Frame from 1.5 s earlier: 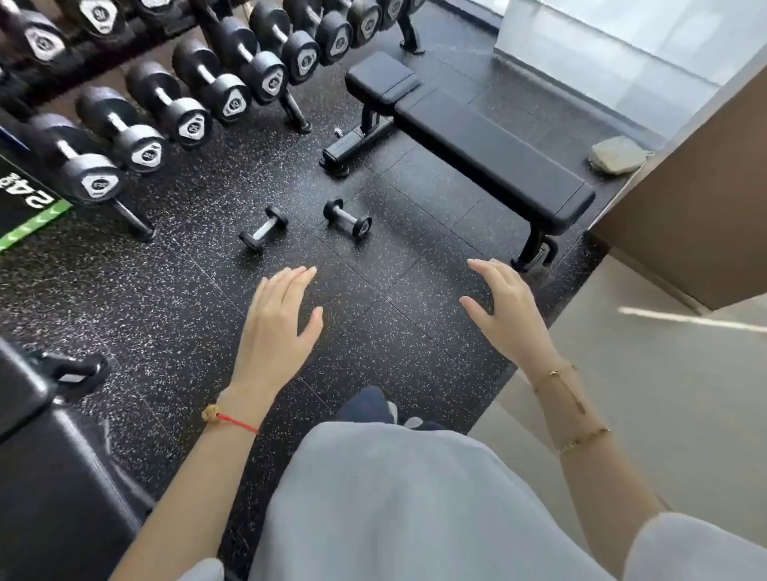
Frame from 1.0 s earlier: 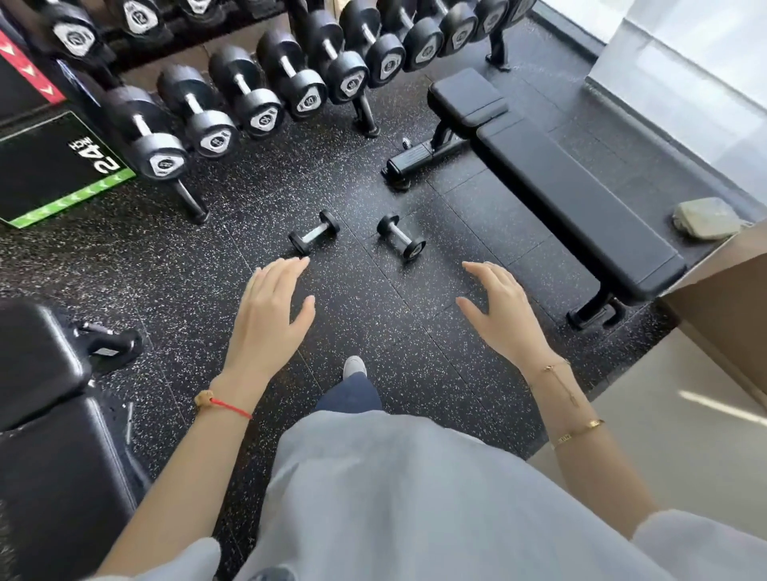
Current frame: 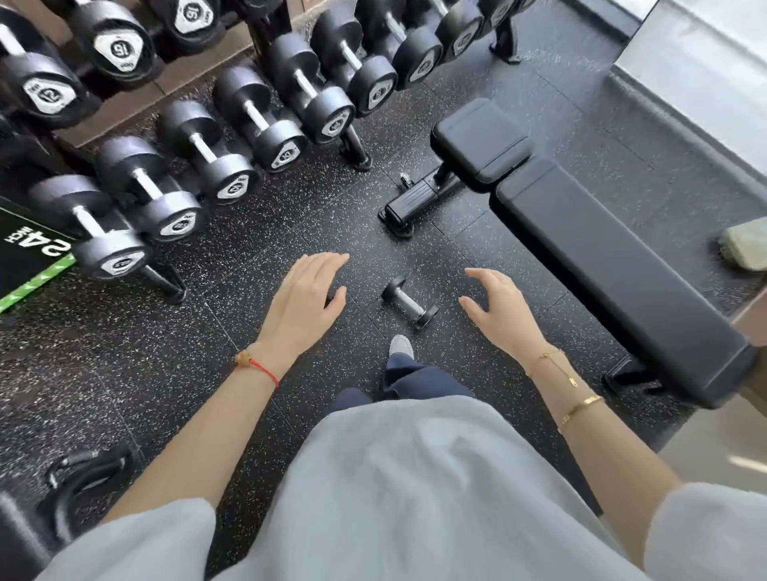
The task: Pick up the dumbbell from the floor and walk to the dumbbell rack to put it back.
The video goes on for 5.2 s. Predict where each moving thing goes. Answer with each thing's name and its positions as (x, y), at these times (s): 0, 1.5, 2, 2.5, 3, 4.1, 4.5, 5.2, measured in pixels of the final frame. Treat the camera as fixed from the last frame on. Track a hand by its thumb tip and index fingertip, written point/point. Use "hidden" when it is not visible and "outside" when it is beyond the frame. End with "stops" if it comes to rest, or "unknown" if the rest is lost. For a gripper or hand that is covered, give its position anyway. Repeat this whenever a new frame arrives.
small black dumbbell with chrome handle: (410, 303) (409, 302) (410, 304) (414, 259) (449, 182) (404, 40) outside outside
left hand: (339, 288)/(342, 256) (397, 292)/(405, 290) (403, 293)/(406, 292) (407, 241)/(410, 244) (431, 167)/(429, 162) outside/(405, 15) outside outside
right hand: (464, 299)/(467, 272) (411, 303)/(415, 298) (409, 303)/(411, 304) (412, 257)/(416, 259) (444, 184)/(451, 196) (392, 17)/(397, 42) outside outside

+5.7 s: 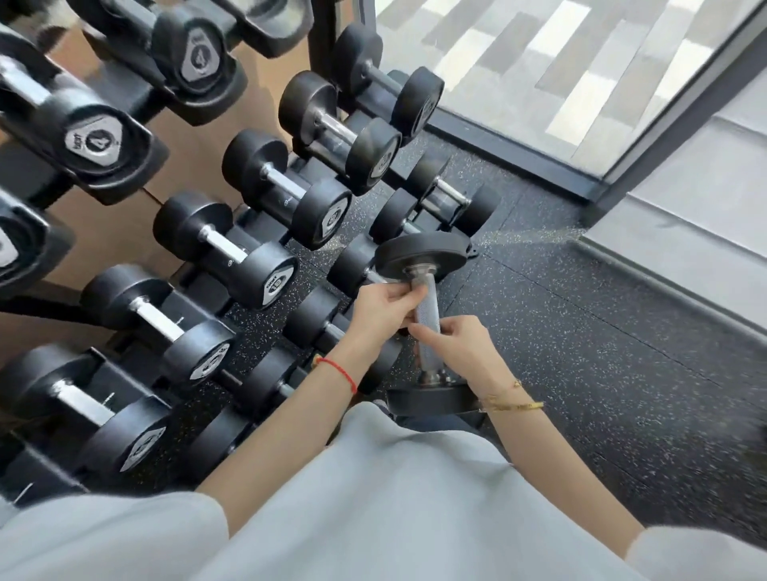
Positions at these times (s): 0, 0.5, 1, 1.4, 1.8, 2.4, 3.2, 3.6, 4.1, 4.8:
small black dumbbell with chrome handle: (428, 325) (431, 317) (513, 213) (560, 151) (506, 112) (368, 18) outside outside outside outside
left hand: (421, 292)/(422, 293) (430, 282)/(432, 284) (508, 186)/(501, 193) (547, 129)/(540, 135) (490, 92)/(487, 102) outside/(359, 8) outside outside outside outside
right hand: (415, 324)/(416, 345) (415, 314)/(415, 335) (503, 213)/(511, 237) (553, 152)/(567, 177) (501, 112)/(521, 135) (361, 22)/(373, 45) outside outside outside outside

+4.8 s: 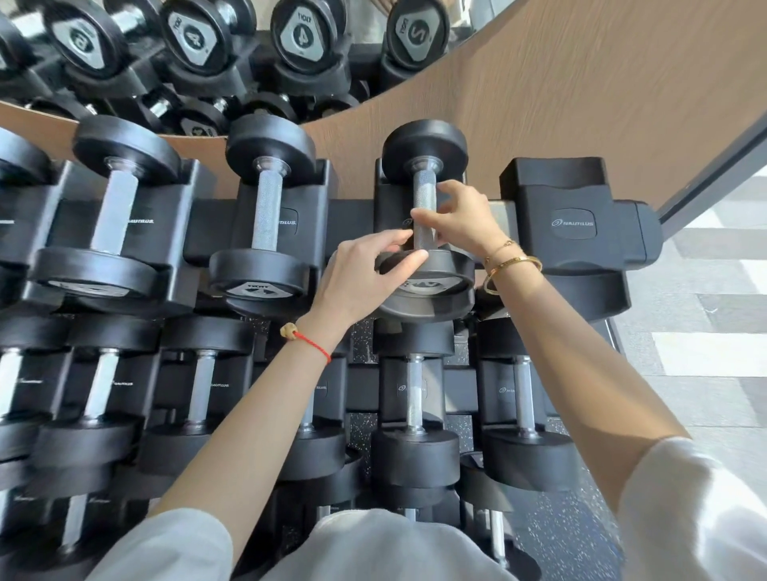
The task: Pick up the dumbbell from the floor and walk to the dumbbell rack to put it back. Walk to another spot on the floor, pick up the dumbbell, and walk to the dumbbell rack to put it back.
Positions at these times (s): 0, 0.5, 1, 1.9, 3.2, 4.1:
left hand: (423, 251)/(413, 234) (394, 256)/(395, 240) (363, 380)/(366, 345) outside unknown
right hand: (412, 212)/(435, 188) (435, 211)/(451, 200) (473, 400)/(489, 344) outside unknown

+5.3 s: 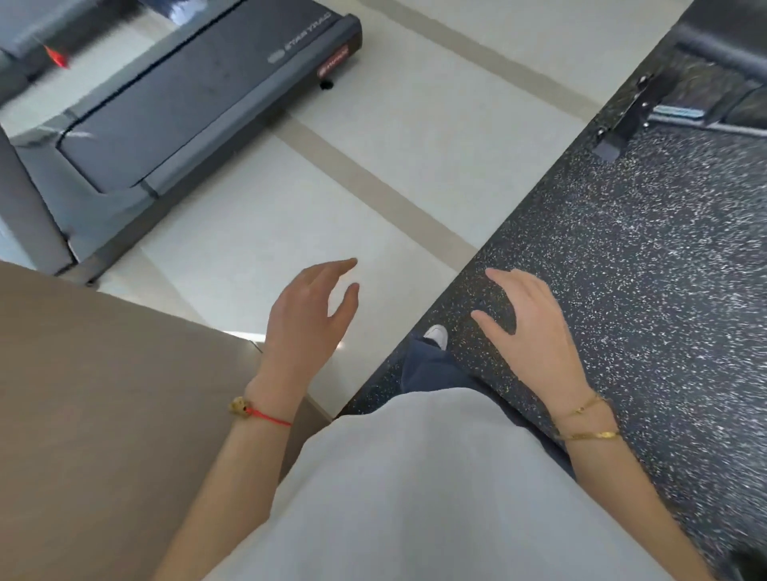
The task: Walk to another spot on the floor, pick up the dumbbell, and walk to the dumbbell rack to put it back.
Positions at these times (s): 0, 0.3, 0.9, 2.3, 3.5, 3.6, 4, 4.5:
left hand: (351, 287)/(353, 264) (441, 160)/(447, 140) (658, 69)/(672, 60) outside outside outside outside outside
right hand: (478, 313)/(489, 275) (558, 206)/(577, 175) (737, 164)/outside outside outside outside outside outside

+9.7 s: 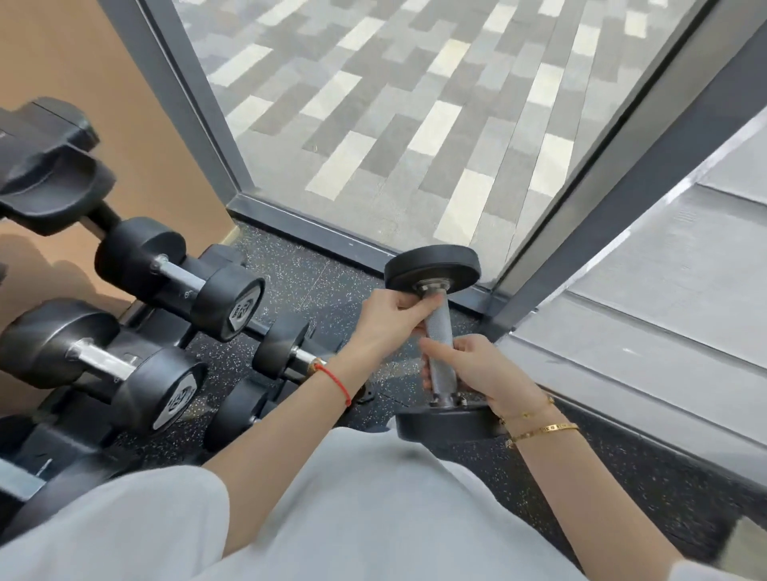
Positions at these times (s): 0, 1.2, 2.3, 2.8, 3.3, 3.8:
small black dumbbell with chrome handle: (440, 345) (278, 250) outside outside outside outside
left hand: (440, 296)/(435, 312) (235, 218)/(251, 269) outside outside outside outside
right hand: (417, 339)/(421, 363) (266, 260)/(284, 274) outside outside outside outside

